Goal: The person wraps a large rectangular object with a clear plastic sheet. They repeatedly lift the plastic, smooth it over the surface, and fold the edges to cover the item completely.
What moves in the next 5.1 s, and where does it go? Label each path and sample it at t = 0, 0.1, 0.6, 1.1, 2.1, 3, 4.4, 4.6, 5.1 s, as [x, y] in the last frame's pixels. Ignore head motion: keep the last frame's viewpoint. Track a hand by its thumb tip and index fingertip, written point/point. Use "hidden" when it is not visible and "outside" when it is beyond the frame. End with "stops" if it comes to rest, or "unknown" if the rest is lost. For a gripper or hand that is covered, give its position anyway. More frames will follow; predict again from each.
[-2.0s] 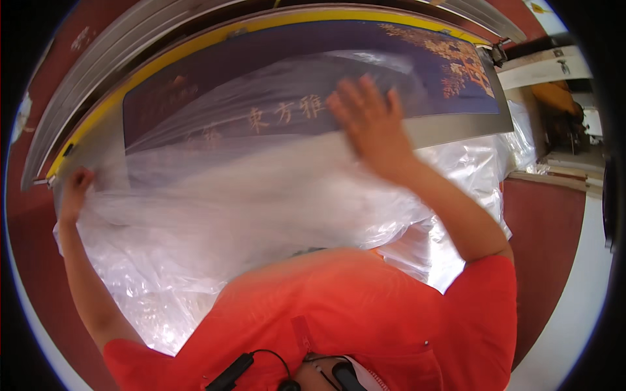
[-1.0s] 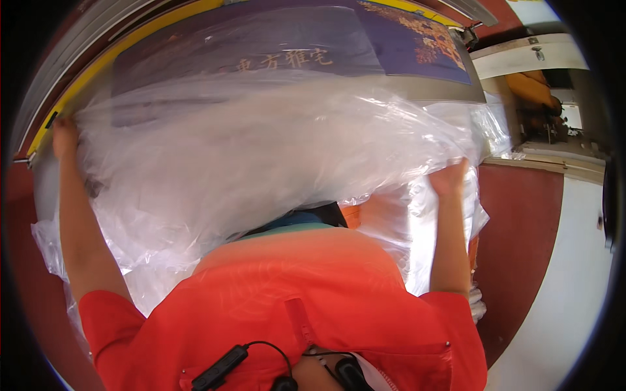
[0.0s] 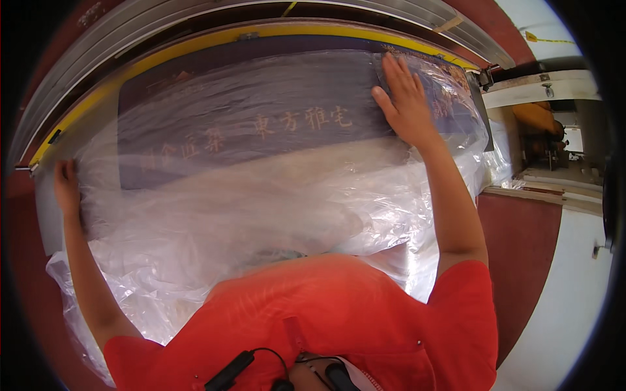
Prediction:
clear plastic sheet: [274, 176] [271, 176] [251, 189] [239, 158] [209, 180] [272, 288] [282, 185] [283, 181] [195, 226]
left hand: [69, 161]/[67, 165] [69, 169]/[67, 173] [47, 221]/[50, 212] [69, 105]/[69, 113] [52, 123]/[57, 124] [258, 217]/[249, 206] [57, 169]/[54, 164] [51, 205]/[46, 211] [52, 183]/[52, 191]
right hand: [377, 89]/[384, 60] [373, 85]/[378, 63] [367, 50]/[379, 47] [390, 25]/[396, 36] [390, 28]/[393, 39] [306, 237]/[319, 220] [465, 145]/[469, 127] [485, 146]/[486, 133] [445, 76]/[447, 64]

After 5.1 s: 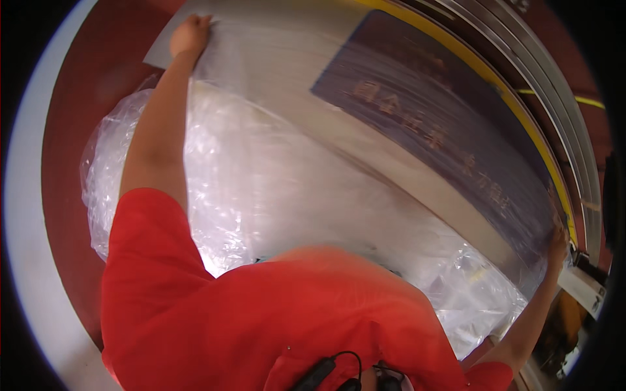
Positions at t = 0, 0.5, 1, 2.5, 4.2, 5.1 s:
clear plastic sheet: [333, 171] [324, 155] [370, 226] [411, 210] [369, 175] [349, 173]
left hand: [209, 16]/[200, 23] [211, 14]/[209, 16] [201, 17]/[194, 19] [120, 50]/[122, 42] [147, 21]/[149, 14] [222, 47]/[210, 53]
right hand: [557, 225]/[564, 217] [213, 192]/[217, 197] [518, 338]/[531, 329] [539, 182]/[543, 187] [516, 149]/[511, 150] [468, 213]/[504, 186]

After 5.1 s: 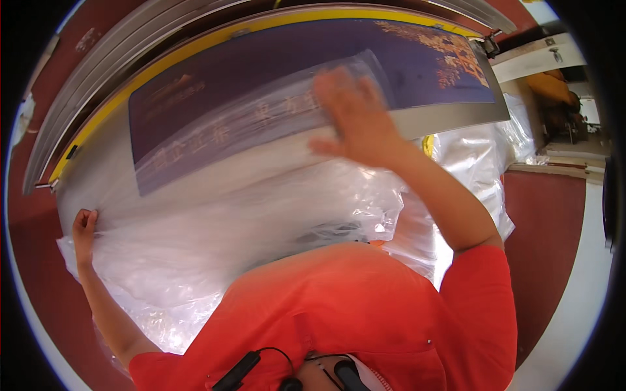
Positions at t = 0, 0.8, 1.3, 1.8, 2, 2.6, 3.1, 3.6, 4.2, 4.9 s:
clear plastic sheet: [245, 195] [229, 185] [244, 143] [238, 150] [209, 163] [205, 180] [185, 200] hidden hidden hidden
clear plastic sheet: hidden hidden hidden hidden hidden hidden hidden [455, 204] [462, 200] [503, 219]
left hand: [95, 209]/[93, 219] [54, 216]/[57, 208] [87, 119]/[86, 131] [58, 179]/[61, 178] [78, 288]/[80, 287] [214, 206]/[218, 195] [144, 308]/[142, 302] [107, 317]/[101, 316] [251, 68]/[251, 49] [380, 265]/[392, 232]
right hand: [321, 141]/[329, 84] [366, 39]/[368, 48] [369, 7]/[372, 18] [382, 5]/[371, 11] [384, 5]/[373, 16] [470, 22]/[455, 21] [469, 154]/[463, 155] [424, 200]/[437, 194] [435, 167]/[433, 158] [398, 229]/[401, 214]

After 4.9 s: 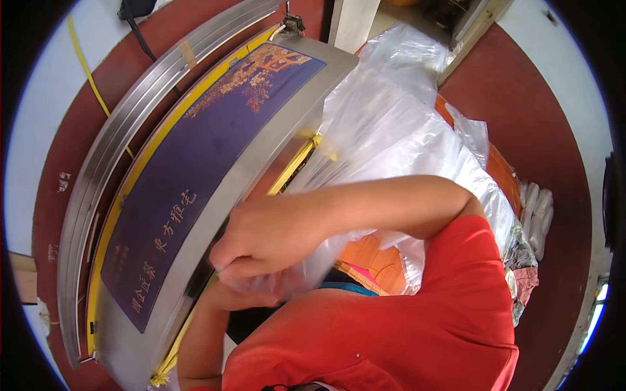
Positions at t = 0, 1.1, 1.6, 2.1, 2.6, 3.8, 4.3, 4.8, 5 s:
clear plastic sheet: [377, 166] [203, 253] [175, 309] [183, 299] [286, 234] [238, 267] [157, 349] [182, 341] [178, 344]
left hand: [273, 304]/[278, 270] [106, 387]/[104, 377] [122, 364]/[114, 363] [108, 336]/[99, 340] [135, 319]/[122, 304] [341, 228]/[338, 204] outside outside [126, 362]/[116, 361]
right hand: [247, 275]/[251, 259] [277, 78]/[279, 56] [270, 73]/[263, 55] [274, 63]/[265, 50] [443, 153]/[451, 146] [325, 183]/[326, 180] [208, 117]/[229, 121] [187, 196]/[197, 191] [187, 196]/[197, 192]

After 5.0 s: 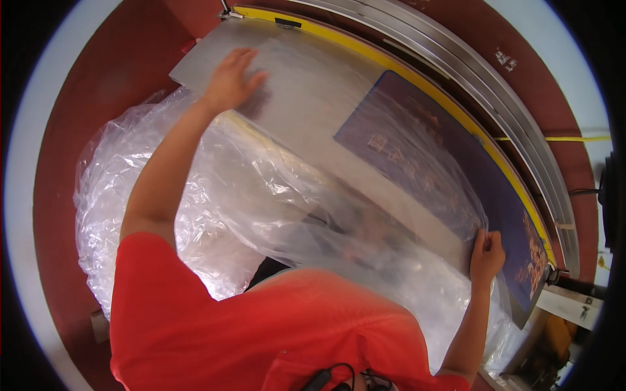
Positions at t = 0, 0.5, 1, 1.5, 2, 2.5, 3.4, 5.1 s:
clear plastic sheet: [337, 200] [350, 188] [352, 187] [386, 225] [366, 245] [394, 261] [435, 236] [365, 196]
left hand: [256, 75]/[253, 56] [258, 49]/[248, 49] [269, 39]/[264, 47] [241, 26]/[231, 25] [241, 27]/[234, 24] [230, 31]/[224, 27] [217, 45]/[209, 46] [228, 42]/[222, 41]
right hand: [485, 232]/[487, 244] [482, 239]/[487, 254] [483, 240]/[485, 255] [475, 263]/[474, 265] [484, 318]/[499, 317] [482, 304]/[488, 305] [532, 287]/[538, 283] [397, 259]/[389, 264]

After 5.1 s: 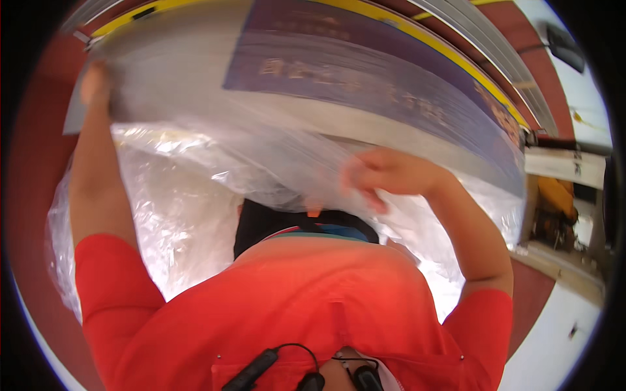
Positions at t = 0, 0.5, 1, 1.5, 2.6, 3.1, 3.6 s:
clear plastic sheet: [303, 132] [406, 135] [376, 151] [380, 162] [359, 110] [369, 115] [387, 137]
left hand: [103, 62]/[99, 66] [94, 66]/[89, 71] [92, 71]/[87, 75] [43, 122]/[53, 113] [122, 22]/[123, 28] [114, 15]/[118, 16] outside
right hand: [355, 181]/[351, 190] [565, 212]/[582, 186] [488, 138]/[499, 124] [488, 121]/[490, 121] [513, 107]/[508, 110] [505, 95]/[499, 98] [468, 83]/[464, 82]

